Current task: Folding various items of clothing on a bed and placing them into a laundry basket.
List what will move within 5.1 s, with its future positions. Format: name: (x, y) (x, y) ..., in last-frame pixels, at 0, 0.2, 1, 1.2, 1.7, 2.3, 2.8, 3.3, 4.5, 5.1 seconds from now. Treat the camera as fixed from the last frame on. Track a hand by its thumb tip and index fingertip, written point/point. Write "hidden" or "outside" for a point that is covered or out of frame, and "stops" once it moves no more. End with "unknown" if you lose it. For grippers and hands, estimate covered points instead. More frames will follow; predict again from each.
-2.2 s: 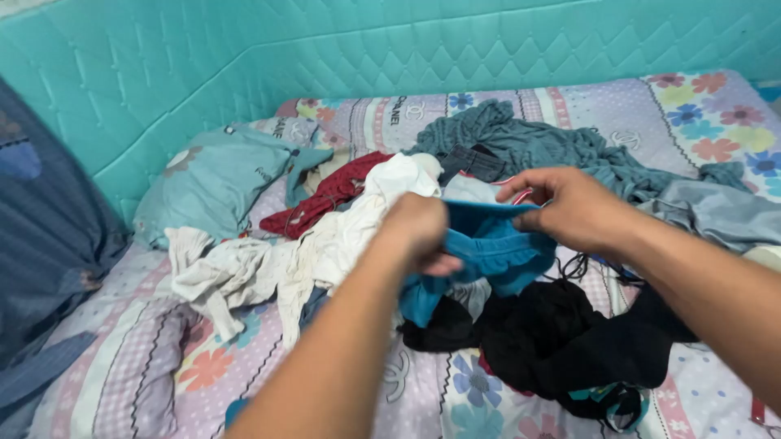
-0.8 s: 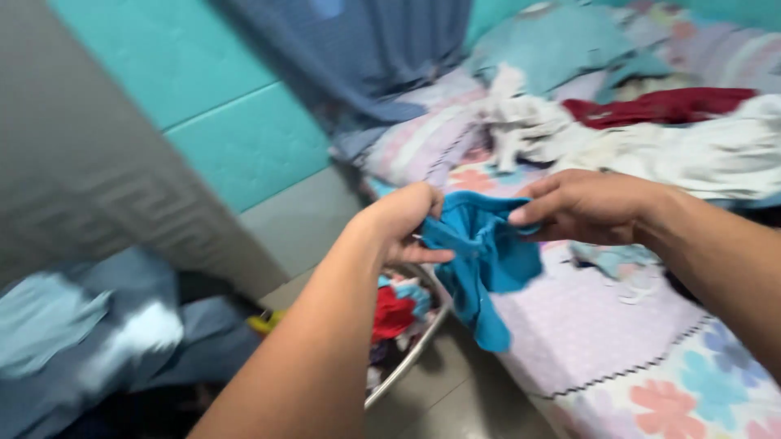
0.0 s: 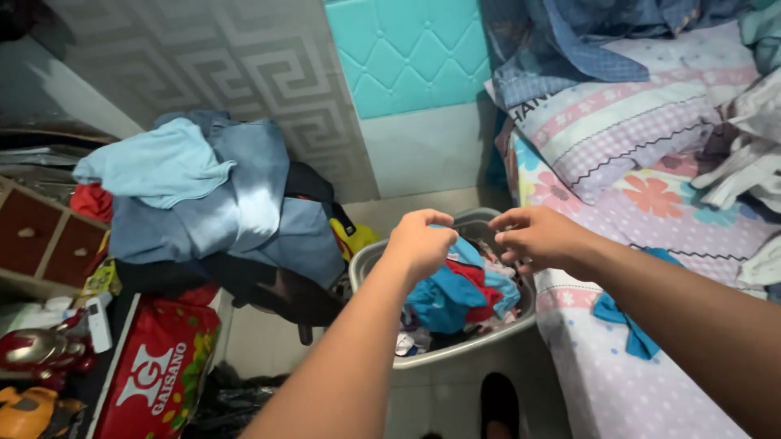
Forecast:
left hand: (454, 233)/(452, 219) (488, 235)/(486, 229) outside outside outside outside outside outside outside (707, 269)/(721, 270)
right hand: (501, 238)/(491, 231) (533, 245)/(528, 242) outside outside outside outside outside outside outside outside

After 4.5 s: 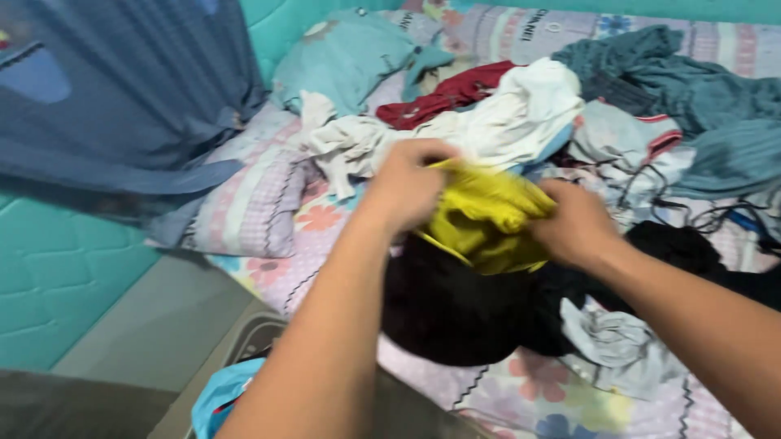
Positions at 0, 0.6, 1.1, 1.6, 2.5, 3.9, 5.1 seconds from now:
black underwear with yellow waistband: (470, 262) (437, 289) (419, 255) (340, 325) outside outside (272, 349)
left hand: (444, 178)/(461, 166) (310, 265)/(321, 255) (269, 235)/(293, 230) (195, 333)/(216, 332) (98, 390)/(136, 400) outside/(191, 426) (278, 421)/(248, 384)
right hand: (528, 226)/(527, 197) (571, 224)/(545, 220) (540, 161)/(506, 153) (391, 207)/(377, 212) outside outside/(166, 432) (272, 382)/(268, 351)

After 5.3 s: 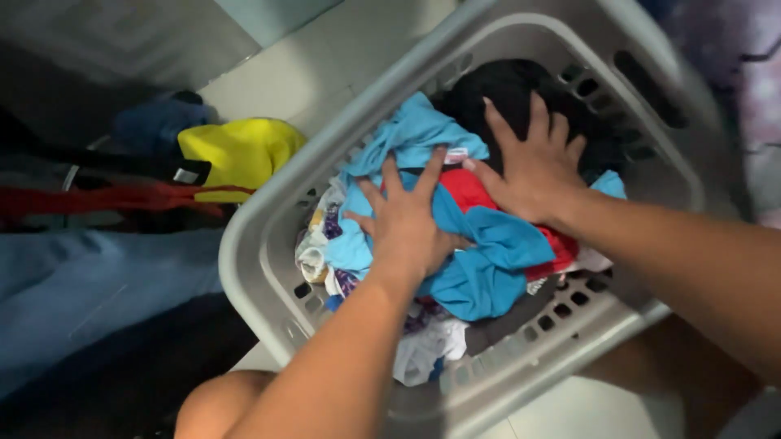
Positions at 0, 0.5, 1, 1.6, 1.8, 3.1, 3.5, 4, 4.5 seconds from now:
black underwear with yellow waistband: (519, 104) (541, 103) stops
left hand: (469, 250)/(444, 149) (502, 249)/(468, 164) outside unknown
right hand: (471, 167)/(492, 100) (599, 160)/(620, 103) outside unknown

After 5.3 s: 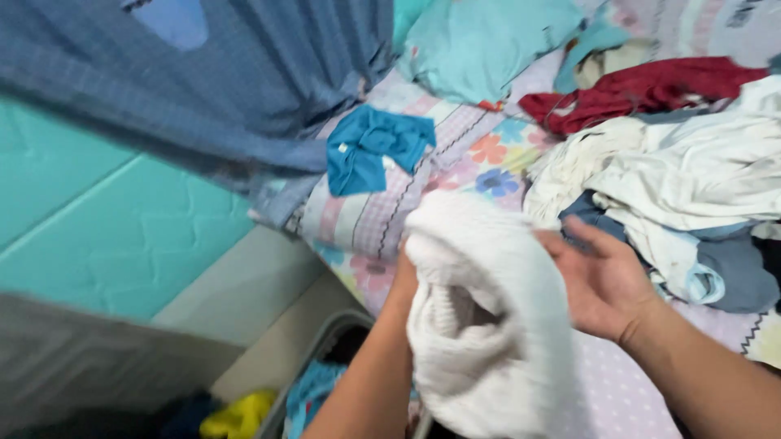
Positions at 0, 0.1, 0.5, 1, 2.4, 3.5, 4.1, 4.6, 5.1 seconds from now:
white knitted garment: (488, 311) (502, 319) (551, 328) (551, 334) outside outside outside outside outside
left hand: (460, 250)/(452, 223) (470, 266)/(463, 240) (482, 280)/(482, 259) (458, 297)/(475, 282) outside outside outside outside (521, 425)/(486, 380)
right hand: (550, 244)/(511, 249) (567, 262)/(523, 265) (627, 215)/(580, 219) (628, 239)/(573, 234) outside outside outside unknown

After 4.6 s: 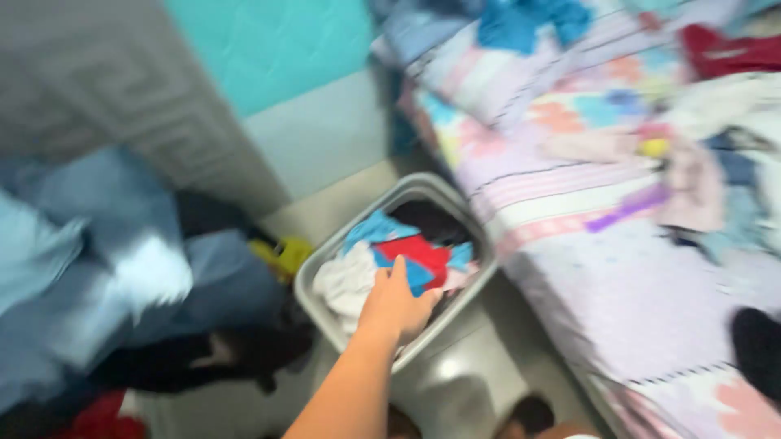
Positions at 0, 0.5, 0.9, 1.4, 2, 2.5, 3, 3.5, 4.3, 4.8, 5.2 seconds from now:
left hand: (438, 294)/(395, 257) (648, 256)/(614, 219) outside outside/(766, 231) outside/(776, 204) outside outside outside outside outside outside

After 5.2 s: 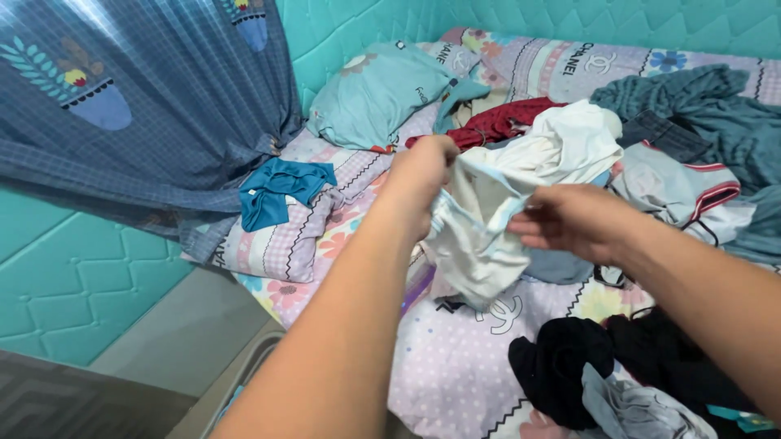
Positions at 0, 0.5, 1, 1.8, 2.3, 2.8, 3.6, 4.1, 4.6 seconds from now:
white underwear with light blue trim: (478, 238) (462, 239) (492, 250) (435, 249) (325, 388) outside outside outside outside
left hand: (453, 148)/(458, 164) (467, 158)/(484, 154) (430, 168)/(411, 183) (441, 241)/(392, 183) (290, 365)/(303, 343) outside outside outside outside
right hand: (531, 194)/(521, 203) (484, 219)/(492, 234) (550, 183)/(561, 184) (426, 161)/(409, 177) (305, 368)/(321, 398) outside outside outside outside

